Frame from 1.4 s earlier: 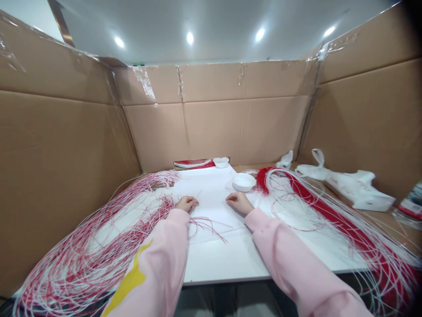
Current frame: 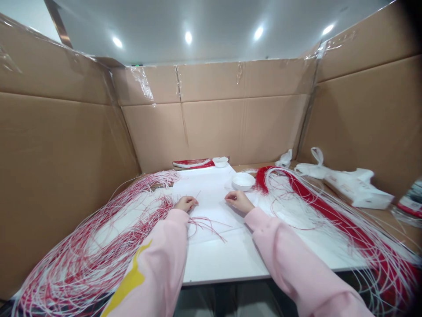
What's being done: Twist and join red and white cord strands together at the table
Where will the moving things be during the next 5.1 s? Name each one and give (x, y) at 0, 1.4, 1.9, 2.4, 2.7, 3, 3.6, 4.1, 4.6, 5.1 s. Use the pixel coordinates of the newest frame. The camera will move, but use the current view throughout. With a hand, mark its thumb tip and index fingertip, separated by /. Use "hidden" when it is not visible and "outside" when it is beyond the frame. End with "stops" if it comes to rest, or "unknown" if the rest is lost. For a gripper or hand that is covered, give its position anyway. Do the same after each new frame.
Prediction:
right hand: (227, 200)/(225, 201) (226, 202)/(224, 202) (226, 202)/(225, 203) (226, 199)/(224, 202) (226, 198)/(224, 201) (230, 191)/(228, 195) (237, 179)/(239, 180) (239, 179)/(239, 180) (236, 196)/(234, 197) (233, 197)/(232, 198)

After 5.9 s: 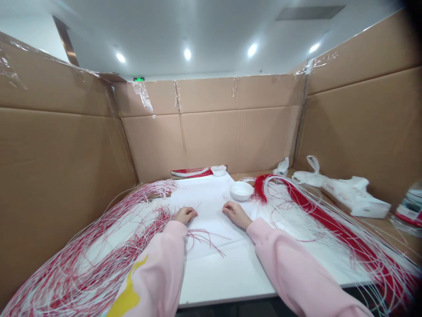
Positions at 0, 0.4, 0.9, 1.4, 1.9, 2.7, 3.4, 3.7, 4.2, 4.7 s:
right hand: (224, 209)/(224, 211) (224, 210)/(224, 213) (225, 210)/(224, 213) (225, 212)/(224, 214) (225, 212)/(224, 215) (226, 210)/(226, 213) (230, 209)/(229, 211) (230, 207)/(230, 210) (231, 215)/(234, 217) (229, 214)/(231, 216)

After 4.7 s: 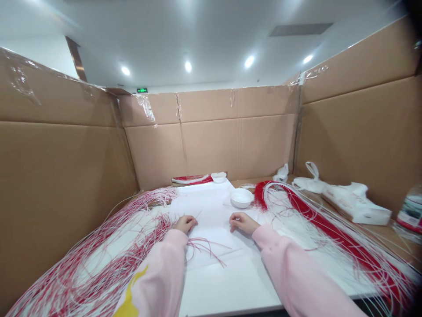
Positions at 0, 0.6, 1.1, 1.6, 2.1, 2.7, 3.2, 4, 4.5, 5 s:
right hand: (229, 222)/(232, 224) (229, 220)/(232, 222) (229, 222)/(233, 224) (231, 222)/(232, 224) (230, 224)/(232, 224) (232, 216)/(234, 216) (235, 208)/(237, 209) (230, 205)/(232, 207) (231, 207)/(233, 208) (231, 209)/(232, 210)

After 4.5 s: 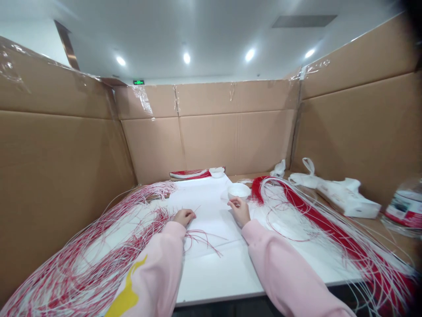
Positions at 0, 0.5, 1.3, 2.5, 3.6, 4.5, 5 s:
right hand: (229, 201)/(230, 202) (228, 203)/(229, 204) (224, 209)/(226, 209) stops

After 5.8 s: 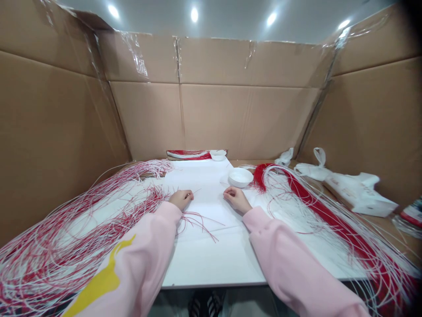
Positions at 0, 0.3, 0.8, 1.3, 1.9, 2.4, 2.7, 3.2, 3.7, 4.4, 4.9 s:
right hand: (224, 194)/(224, 195) (228, 191)/(227, 192) (228, 199)/(225, 199) (228, 199)/(224, 200) (229, 199)/(226, 201) (234, 187)/(233, 189) (229, 193)/(226, 195) (225, 194)/(221, 195) (226, 193)/(222, 194) (227, 193)/(223, 194) (223, 197)/(218, 196)

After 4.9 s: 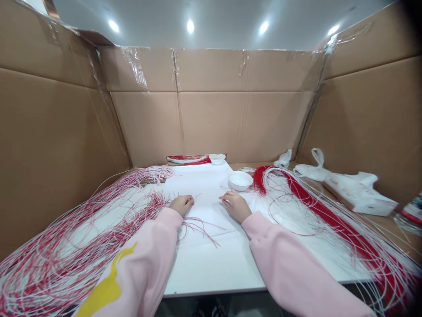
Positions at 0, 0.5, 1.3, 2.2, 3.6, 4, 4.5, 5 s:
right hand: (223, 201)/(219, 200) (235, 183)/(231, 181) (239, 184)/(237, 184) (234, 180)/(233, 181) (222, 199)/(219, 201) (233, 174)/(231, 175) (239, 185)/(237, 184) (239, 185)/(237, 184)

